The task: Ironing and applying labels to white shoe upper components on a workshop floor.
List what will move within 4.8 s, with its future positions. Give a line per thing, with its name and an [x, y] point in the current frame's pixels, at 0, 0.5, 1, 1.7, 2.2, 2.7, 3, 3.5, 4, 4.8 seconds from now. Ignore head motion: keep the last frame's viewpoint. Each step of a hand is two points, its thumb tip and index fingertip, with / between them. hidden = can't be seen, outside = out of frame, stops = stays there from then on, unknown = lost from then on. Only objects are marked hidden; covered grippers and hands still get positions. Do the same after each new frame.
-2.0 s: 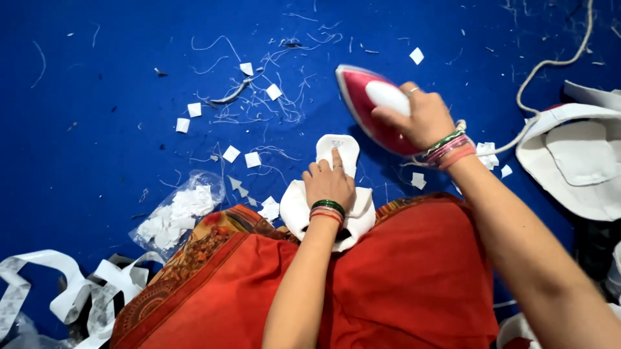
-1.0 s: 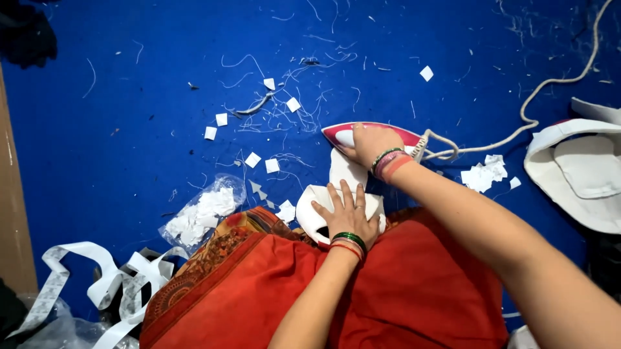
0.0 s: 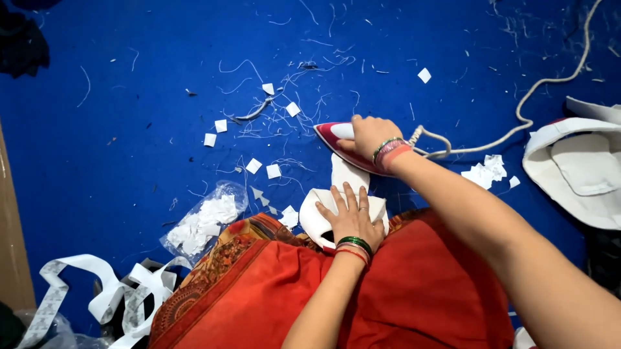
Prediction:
red and white electric iron: [361, 143] [357, 126] [419, 109] [413, 103] [408, 104] [413, 94] stops
white shoe upper: [344, 206] [344, 211] [333, 194] hidden hidden hidden hidden hidden hidden hidden
white shoe upper with red heel patch: [577, 170] [577, 170] [577, 170] [577, 170] [577, 170] [583, 182] outside [354, 156] [334, 200] [331, 193]
left hand: [378, 222]/[360, 186] [379, 201]/[346, 163] [336, 163]/[327, 146] [388, 189]/[390, 179] [401, 238]/[402, 228] [346, 231]/[354, 224] [336, 235]/[342, 226] [406, 186]/[372, 153] [348, 199]/[341, 205] [353, 173]/[356, 163]
right hand: [339, 144]/[359, 129] [347, 137]/[364, 123] [426, 120]/[441, 120] [430, 138]/[443, 130] [430, 141]/[444, 129] outside outside [453, 185]/[446, 156] [376, 241]/[351, 215] [513, 170]/[515, 166]

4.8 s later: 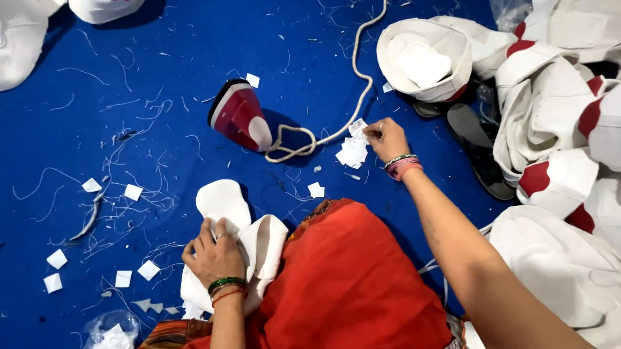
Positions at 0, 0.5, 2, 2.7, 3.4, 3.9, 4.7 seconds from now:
red and white electric iron: [241, 116] [241, 116] [241, 116] [253, 168] [245, 172] [242, 156] [197, 123]
small white label: [361, 128] [368, 129] [215, 202] hidden hidden hidden [222, 192]
left hand: [224, 233]/[221, 221] [225, 234]/[226, 222] [226, 232]/[215, 206] [228, 230]/[218, 204] [272, 245]/[238, 230] [280, 242]/[238, 226] [283, 243]/[236, 223]
right hand: [368, 136]/[366, 131] [367, 132]/[373, 126] [256, 181]/[274, 168] [209, 199]/[230, 174] [210, 208]/[221, 181] [210, 192]/[225, 166] [185, 136]/[214, 113]

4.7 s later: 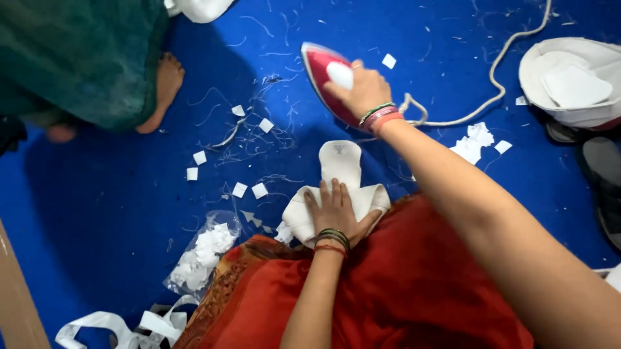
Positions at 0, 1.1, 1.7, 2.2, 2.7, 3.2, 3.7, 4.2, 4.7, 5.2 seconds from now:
red and white electric iron: [335, 85] [379, 97] [378, 90] stops
white shoe upper with red heel patch: [337, 202] hidden hidden [209, 14] stops
white shoe upper with red heel patch: [571, 82] [571, 82] [571, 82] [572, 33] [312, 155] [330, 190] [342, 183] [335, 189] stops
small white label: hidden hidden hidden hidden [238, 187] [238, 187] [238, 187] [242, 186] [245, 184] [302, 169]
left hand: [379, 213]/[340, 182] [362, 136]/[362, 110] unknown
right hand: [327, 92]/[356, 79] [375, 126]/[389, 116] [597, 108]/outside outside [364, 151]/[347, 132] [361, 138]/[350, 135] [347, 226]/[335, 195] [348, 228]/[328, 198] [345, 235]/[332, 196] [335, 220]/[325, 199]

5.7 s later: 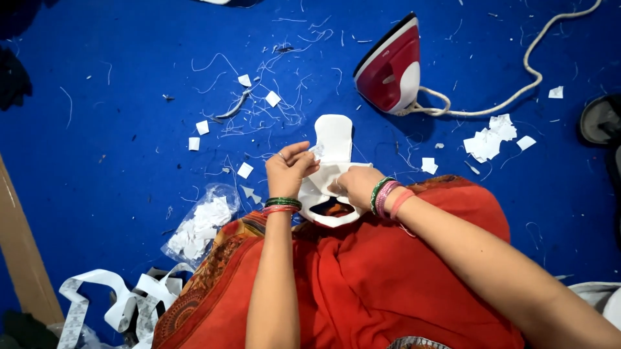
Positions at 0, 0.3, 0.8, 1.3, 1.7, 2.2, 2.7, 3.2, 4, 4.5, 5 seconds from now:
red and white electric iron: [390, 70] [390, 70] [390, 70] [390, 70] [393, 68] [373, 118] [357, 111] [361, 113] [360, 117] [348, 71] [386, 98]
white shoe upper with red heel patch: [333, 179] [333, 183] [338, 185] [339, 183] [337, 183] [335, 185] [334, 188] [334, 176] [341, 191] [342, 189] [310, 67]
small white label: [316, 152] [336, 131] [338, 134] [340, 129] [334, 127] hidden hidden hidden hidden [342, 134] hidden
left hand: [310, 153]/[308, 143] [327, 130]/[326, 126] [327, 136]/[322, 130] [329, 156]/[332, 135] [326, 155]/[330, 134] [328, 156]/[329, 135] [357, 195]/[349, 190] [358, 183]/[346, 169] [364, 194]/[354, 179] [360, 191]/[353, 175] [289, 81]/[295, 80]
right hand: [348, 194]/[328, 189] [340, 187]/[341, 146] [346, 195]/[344, 133] [360, 175]/[358, 128] [386, 92]/[412, 72] [337, 138]/[352, 116] [325, 122]/[341, 104] [321, 122]/[344, 109] [328, 131]/[346, 111] [336, 84]/[362, 68] [384, 122]/[406, 103]

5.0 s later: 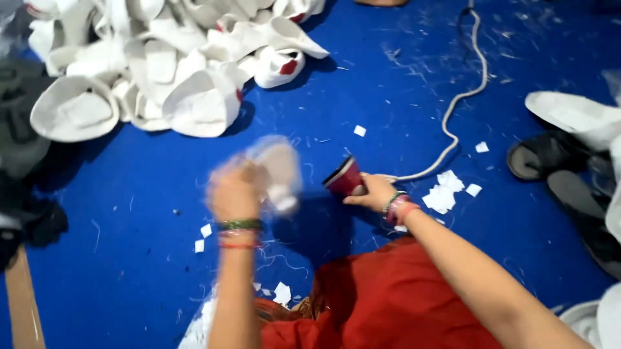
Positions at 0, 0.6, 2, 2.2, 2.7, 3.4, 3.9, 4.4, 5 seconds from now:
red and white electric iron: [346, 179] [329, 162] [333, 167] stops
white shoe upper with red heel patch: hidden hidden outside [543, 180] [281, 243] [325, 270] [294, 255] [294, 267] [306, 276]
left hand: [259, 185]/[264, 183] [266, 282]/[266, 275] [299, 266]/[297, 250] [381, 289]/[354, 242] [256, 275]/[248, 259] [322, 268]/[317, 272] [266, 256]/[265, 252] [265, 292]/[266, 287] [255, 280]/[261, 276]
right hand: [345, 198]/[361, 180] [327, 183]/[352, 161] outside [589, 190]/[613, 161] [323, 251]/[321, 219] [329, 241]/[323, 216] [298, 280]/[279, 258] [294, 267]/[284, 260] [300, 294]/[291, 281]

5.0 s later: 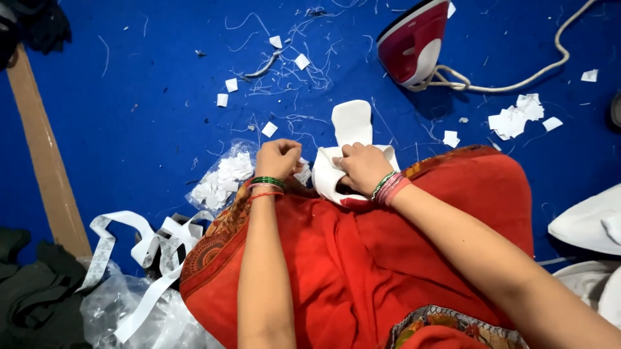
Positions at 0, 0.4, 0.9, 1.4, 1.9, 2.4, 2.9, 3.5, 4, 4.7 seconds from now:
red and white electric iron: [414, 47] [414, 47] [414, 47] [414, 47] [414, 47] [409, 37] [388, 96] [379, 94] [384, 84] [375, 92]
small white label: hidden [316, 138] [350, 122] [352, 118] [347, 114] [349, 109] hidden hidden hidden hidden
left hand: [294, 153]/[300, 150] [313, 143]/[310, 127] [348, 125]/[347, 120] [344, 117]/[342, 117] [343, 137]/[343, 117] [342, 137]/[343, 114] [346, 135]/[343, 114] [380, 156]/[360, 135] [380, 156]/[362, 132] [375, 160]/[362, 130]
right hand: [343, 179]/[336, 164] [343, 175]/[342, 168] [352, 173]/[360, 130] [354, 169]/[355, 116] [355, 162]/[356, 115] [402, 57]/[428, 45] [351, 113]/[365, 91] [341, 106]/[360, 89] [355, 103]/[365, 84] [346, 102]/[362, 83]

